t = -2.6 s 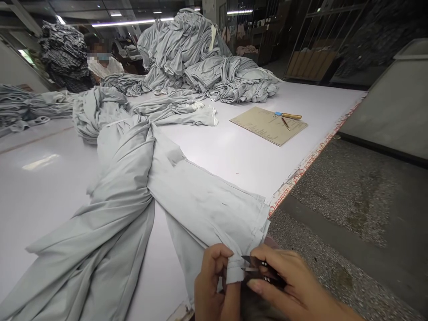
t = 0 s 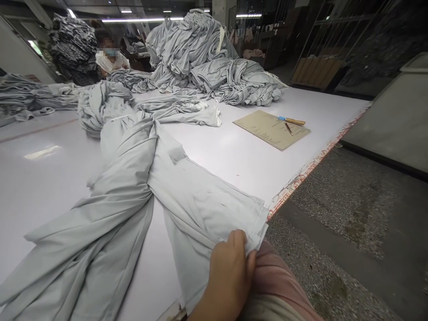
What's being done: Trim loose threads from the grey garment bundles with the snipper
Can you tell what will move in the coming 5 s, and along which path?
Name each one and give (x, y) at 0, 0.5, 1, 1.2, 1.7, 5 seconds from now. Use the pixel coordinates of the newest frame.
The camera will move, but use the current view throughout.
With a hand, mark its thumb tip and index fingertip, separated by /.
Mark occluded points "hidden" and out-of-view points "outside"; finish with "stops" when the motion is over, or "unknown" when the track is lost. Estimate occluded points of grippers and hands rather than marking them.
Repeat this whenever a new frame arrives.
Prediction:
black thread snipper: hidden (239, 260) (242, 279) (252, 282) (241, 279) (252, 232)

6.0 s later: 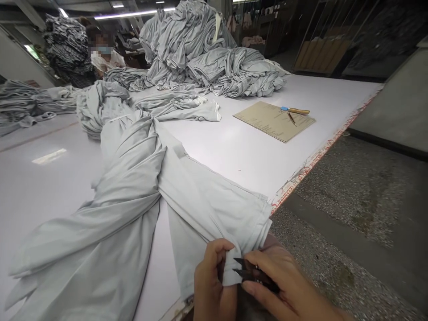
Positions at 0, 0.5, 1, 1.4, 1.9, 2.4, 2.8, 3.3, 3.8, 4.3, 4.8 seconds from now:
black thread snipper: (255, 274) (253, 276) (266, 248) (257, 265) (253, 268) (252, 269) (247, 271) (288, 221) (288, 228) (267, 246) (266, 258)
left hand: (236, 262)/(233, 251) (236, 257)/(231, 253) (231, 257)/(238, 266) (223, 246)/(223, 277) (225, 251)/(217, 282) (226, 250)/(220, 281) (228, 249)/(219, 281) (237, 249)/(258, 260) (251, 225)/(254, 233) (246, 250)/(247, 263) (241, 252)/(244, 235)
right hand: (247, 279)/(240, 271) (245, 279)/(241, 280) (250, 245)/(250, 252) (244, 273)/(251, 276) (244, 272)/(255, 283) (241, 273)/(255, 283) (241, 274)/(258, 290) (276, 222)/(279, 232) (270, 228)/(270, 224) (252, 247)/(252, 246) (264, 262)/(258, 267)

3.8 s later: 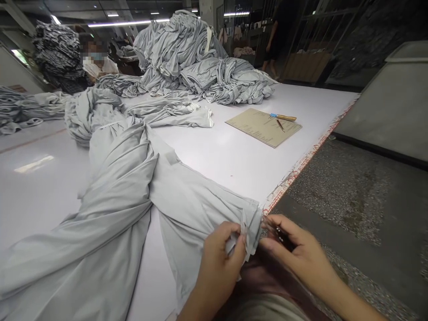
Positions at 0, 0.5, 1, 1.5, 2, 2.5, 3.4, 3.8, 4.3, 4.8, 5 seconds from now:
black thread snipper: (278, 235) (257, 254) (257, 266) (254, 277) (257, 273) (257, 273) (254, 277) (263, 258) (251, 268) (259, 255) (286, 233)
left hand: (242, 233)/(246, 241) (237, 259)/(237, 274) (232, 262)/(234, 244) (231, 271)/(235, 260) (232, 269)/(236, 263) (231, 269)/(235, 264) (229, 270)/(230, 262) (221, 248)/(220, 278) (228, 261)/(227, 281) (217, 251)/(232, 253) (243, 221)/(247, 237)
right hand: (260, 236)/(261, 231) (243, 256)/(243, 255) (255, 271)/(250, 277) (248, 287)/(242, 284) (247, 273)/(245, 281) (246, 273)/(250, 286) (242, 277)/(247, 277) (248, 258)/(253, 266) (243, 270)/(253, 287) (251, 255)/(258, 270) (271, 231)/(274, 242)

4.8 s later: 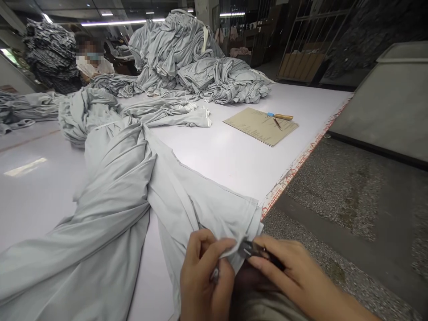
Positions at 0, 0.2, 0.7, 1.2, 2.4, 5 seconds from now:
black thread snipper: (259, 253) (286, 231) (270, 233) (252, 261) (250, 263) (279, 215)
twisted bundle of grey garments: (165, 195) (166, 195) (170, 189) (166, 194) (164, 195) (164, 187)
left hand: (218, 250)/(233, 253) (243, 220)/(248, 236) (242, 244)/(236, 258) (232, 245)/(228, 234) (224, 249)/(215, 250) (239, 226)/(230, 211)
right hand: (251, 253)/(259, 269) (271, 229)/(274, 240) (253, 239)/(249, 225) (248, 263)/(247, 270) (233, 271)/(240, 271) (268, 215)/(269, 221)

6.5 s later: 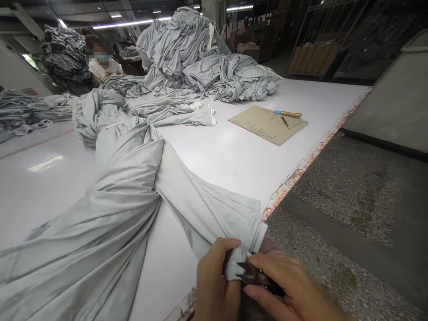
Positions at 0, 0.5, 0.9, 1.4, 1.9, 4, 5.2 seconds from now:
black thread snipper: (257, 277) (259, 271) (271, 244) (260, 259) (261, 264) (256, 258) (255, 276)
left hand: (233, 270)/(241, 250) (234, 266)/(240, 250) (231, 255)/(237, 260) (230, 243)/(227, 273) (229, 248)/(224, 278) (245, 274)/(239, 286) (232, 268)/(229, 257)
right hand: (251, 280)/(247, 277) (254, 270)/(249, 278) (256, 242)/(255, 247) (247, 262)/(254, 271) (249, 265)/(255, 275) (248, 265)/(246, 269) (242, 282)/(245, 285)

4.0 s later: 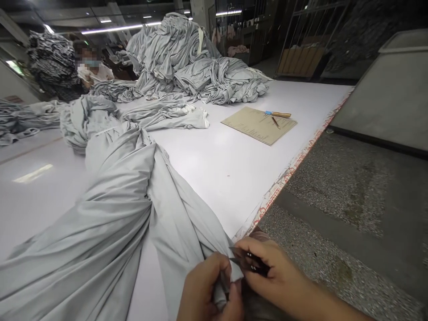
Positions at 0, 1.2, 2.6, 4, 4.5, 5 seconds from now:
black thread snipper: (249, 260) (249, 279) (248, 273) (255, 240) (245, 240) (240, 280)
left hand: (239, 278)/(233, 291) (225, 273)/(223, 261) (218, 252)/(215, 286) unknown
right hand: (242, 268)/(239, 272) (236, 286)/(240, 289) (234, 277)/(249, 287) (244, 242)/(250, 252) (241, 242)/(238, 244) (234, 284)/(227, 277)

